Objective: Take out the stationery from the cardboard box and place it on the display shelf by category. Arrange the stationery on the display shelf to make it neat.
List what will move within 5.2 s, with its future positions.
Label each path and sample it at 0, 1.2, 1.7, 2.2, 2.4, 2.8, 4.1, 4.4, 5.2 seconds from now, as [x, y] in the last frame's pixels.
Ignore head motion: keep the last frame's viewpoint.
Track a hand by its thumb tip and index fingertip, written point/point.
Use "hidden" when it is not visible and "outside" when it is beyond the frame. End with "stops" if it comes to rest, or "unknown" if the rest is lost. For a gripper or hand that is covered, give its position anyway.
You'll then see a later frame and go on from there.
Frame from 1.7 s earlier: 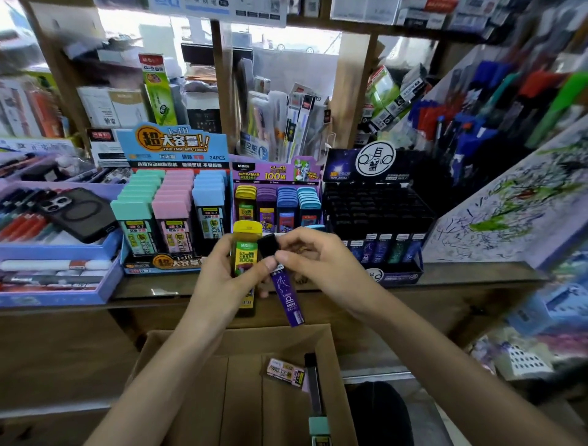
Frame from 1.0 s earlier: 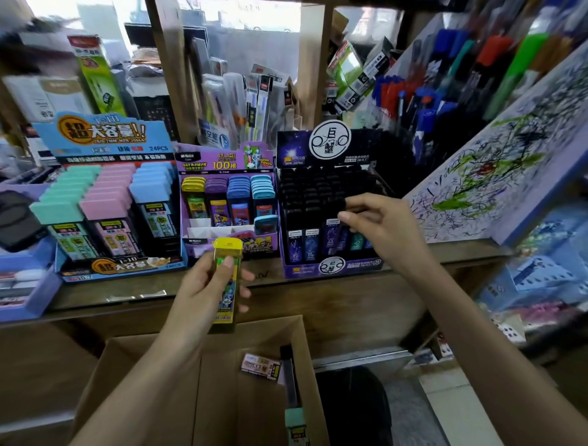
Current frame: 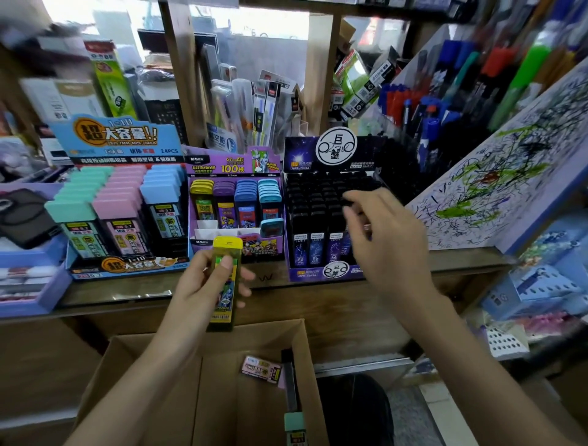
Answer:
yellow-capped lead case: [224, 280] [203, 206] stops
mint green lead case: [295, 431] [295, 431] [295, 431] [295, 431] outside [273, 436] [123, 293] [22, 230] [59, 228]
teal lead tube with black cap: hidden hidden hidden outside outside outside [208, 300] [197, 193] [177, 262]
left hand: [227, 257]/[237, 254] [151, 276]/[150, 258] [174, 329]/[177, 317] [269, 436]/[265, 421] [300, 444]/[289, 428] [272, 428]/[270, 427] [125, 294]/[129, 283] [37, 231]/[19, 214] [65, 230]/[60, 216]
right hand: [342, 206]/[345, 192] [204, 193]/[208, 185] [218, 258]/[216, 246] [307, 376]/[307, 355] [311, 377]/[311, 354] [313, 377]/[314, 355] [204, 289]/[203, 279] [197, 181]/[201, 168] [175, 248]/[175, 244]

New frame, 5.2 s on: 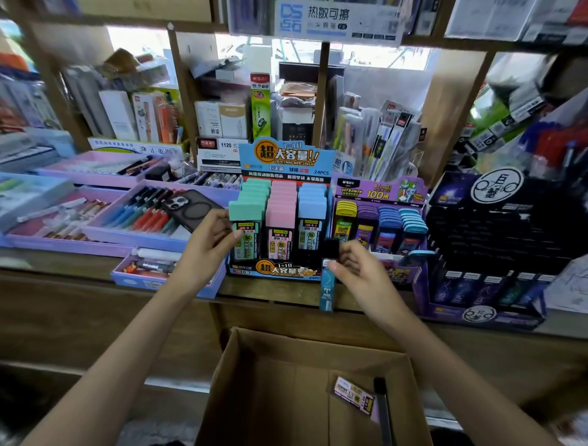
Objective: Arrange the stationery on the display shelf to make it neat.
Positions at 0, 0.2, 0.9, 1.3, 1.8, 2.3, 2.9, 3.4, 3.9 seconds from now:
teal lead tube with black cap: [328, 276] [319, 278] [317, 282] [317, 283] [364, 291] [561, 291] [508, 289] stops
left hand: [242, 231]/[242, 220] [238, 230]/[234, 216] [245, 234]/[242, 221] [239, 245]/[231, 210] [266, 240]/[268, 211] [461, 272]/[474, 244] [458, 281]/[476, 245] [442, 347]/[450, 320] [354, 418]/[358, 389]
right hand: [326, 262]/[330, 259] [316, 262]/[318, 256] [315, 264]/[317, 257] [315, 267]/[317, 259] [362, 282]/[366, 275] [575, 283]/[565, 269] [508, 281]/[511, 275] [512, 331]/[508, 331] [409, 397]/[406, 384]

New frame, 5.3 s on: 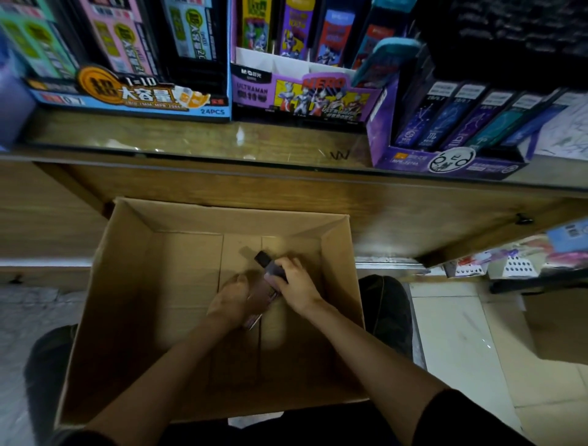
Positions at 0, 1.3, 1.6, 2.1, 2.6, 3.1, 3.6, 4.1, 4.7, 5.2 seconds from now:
pink lead case: [258, 299] [342, 74] [380, 81] [388, 89] [437, 63] [459, 36] [478, 20] outside outside outside
dark blue lead tube with black cap: [274, 268] outside [586, 99] [529, 123] [521, 118] stops
left hand: [266, 300]/[248, 283] [378, 116]/[353, 77] [407, 116]/[388, 87] [408, 119]/[394, 96] [465, 79]/[437, 34] [474, 57]/[450, 20] [467, 56]/[464, 10] [257, 52]/[247, 3] [88, 143]/[63, 80] [87, 140]/[71, 84]
right hand: [272, 275]/[271, 264] outside outside [540, 112]/[552, 106] outside/[583, 39] outside outside outside outside outside

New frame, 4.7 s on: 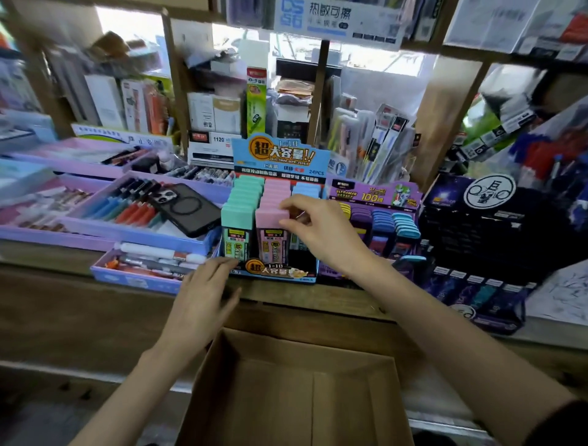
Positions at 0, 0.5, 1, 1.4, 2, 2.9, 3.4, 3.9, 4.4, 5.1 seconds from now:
pink lead case: [273, 238] [270, 243] [264, 261] stops
blue display box of lead cases: [274, 213] [274, 213] [274, 213] [269, 227] stops
purple display box of lead cases: [372, 235] [372, 235] [372, 235] [372, 235] [372, 235] [372, 235] [372, 235] [372, 235] [372, 235] [372, 255]
left hand: [236, 295]/[235, 263] [237, 293]/[239, 265] [237, 285]/[239, 268] [231, 301]/[231, 286] [228, 205]/[232, 196] [233, 189]/[235, 173] [252, 211]/[253, 193] [319, 312]/[323, 292] [296, 312]/[306, 296] [324, 304]/[328, 288]
right hand: [278, 219]/[277, 204] [276, 229]/[292, 217] [300, 281]/[293, 269] [298, 302]/[292, 294] [303, 211]/[317, 193] [289, 210]/[293, 184] [270, 207]/[269, 189] [360, 273]/[354, 268] [358, 275]/[358, 272] [365, 303]/[360, 292]

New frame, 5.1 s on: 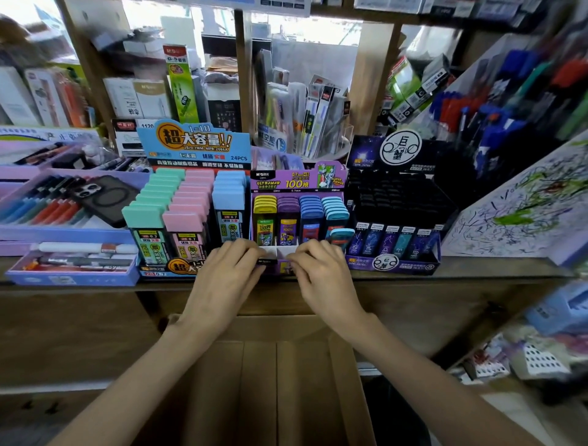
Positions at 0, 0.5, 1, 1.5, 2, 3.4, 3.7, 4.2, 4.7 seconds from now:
left hand: [257, 272]/[259, 257] [271, 271]/[278, 261] [274, 271]/[276, 259] [272, 263]/[271, 259] [273, 267]/[275, 258] [330, 228]/[316, 245] [328, 234]/[315, 240] [286, 233]/[260, 199] [372, 216]/[358, 179]
right hand: [297, 265]/[291, 257] [339, 213]/[339, 203] [323, 222]/[324, 193] [301, 216]/[304, 196] [285, 211]/[300, 196] [370, 268]/[374, 269] [376, 254]/[375, 241] [324, 235]/[342, 201] [450, 190]/[449, 176]

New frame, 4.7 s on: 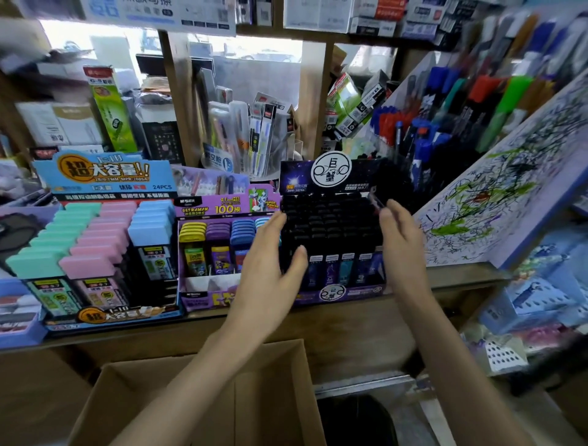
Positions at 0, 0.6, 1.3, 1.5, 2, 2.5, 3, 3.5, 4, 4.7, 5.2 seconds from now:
left hand: [301, 243]/[286, 204] [326, 236]/[293, 203] [330, 221]/[304, 197] [327, 217]/[310, 201] [327, 212]/[309, 200] [325, 212]/[307, 196] [329, 209]/[313, 195] [254, 265]/[245, 228] [198, 260]/[192, 232] [190, 249]/[186, 235] [115, 261]/[107, 238]
right hand: [381, 208]/[382, 193] [368, 204]/[368, 193] [358, 200]/[362, 183] [356, 200]/[357, 186] [357, 201]/[355, 187] [360, 200]/[349, 191] [343, 223]/[338, 204] [310, 253]/[304, 213] [247, 248]/[252, 218] [267, 241]/[263, 221] [228, 243]/[231, 224]

